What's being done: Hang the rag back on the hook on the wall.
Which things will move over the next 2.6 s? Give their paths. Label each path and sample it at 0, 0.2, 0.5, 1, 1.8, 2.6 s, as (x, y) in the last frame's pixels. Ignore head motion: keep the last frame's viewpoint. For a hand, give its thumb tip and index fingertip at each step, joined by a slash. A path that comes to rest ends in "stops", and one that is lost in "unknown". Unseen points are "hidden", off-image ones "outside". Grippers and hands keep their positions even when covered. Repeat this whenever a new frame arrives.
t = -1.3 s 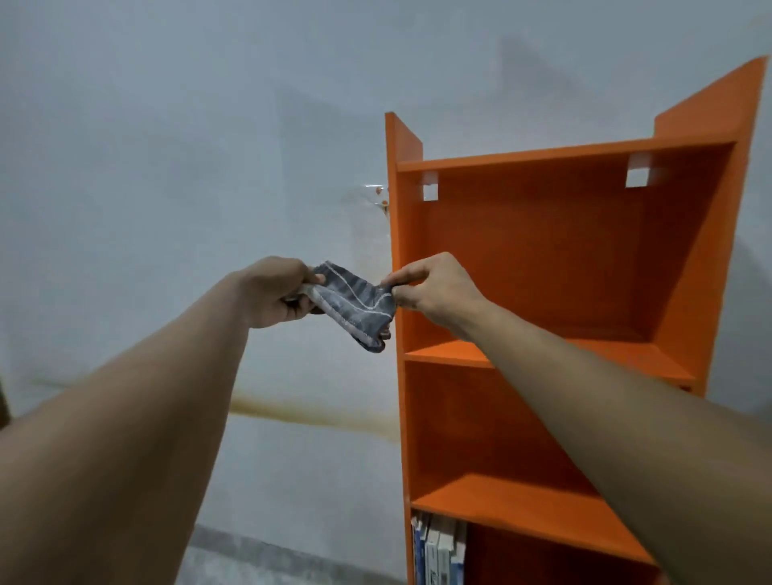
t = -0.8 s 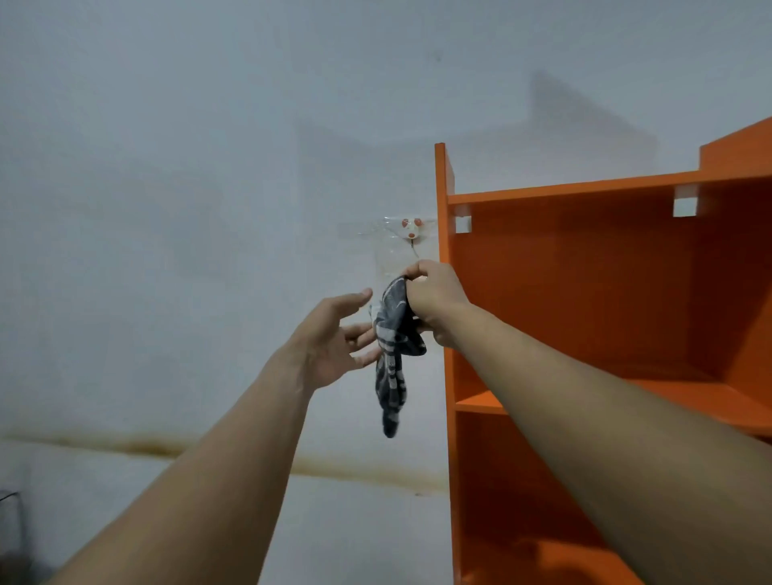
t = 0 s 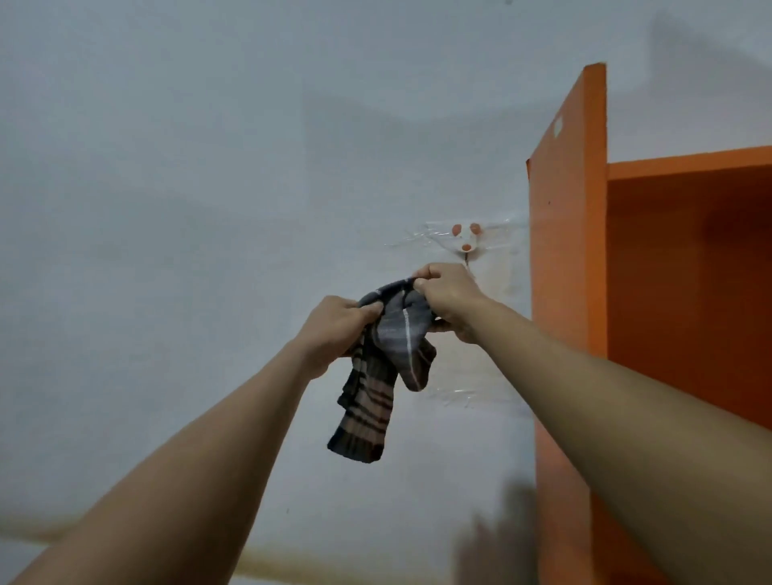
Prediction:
dark gray plaid rag: (386, 356) (368, 340) (416, 318) (472, 308) (466, 331) (463, 336)
left hand: (379, 308)/(377, 331) (368, 285)/(364, 307) (384, 280)/(399, 270) (421, 254)/(441, 247) (449, 302)/(436, 300) (421, 300)/(416, 306)
right hand: (420, 287)/(407, 284) (383, 291)/(395, 295) (459, 300)/(442, 285) (483, 246)/(472, 241) (461, 251)/(477, 255) (491, 288)/(488, 290)

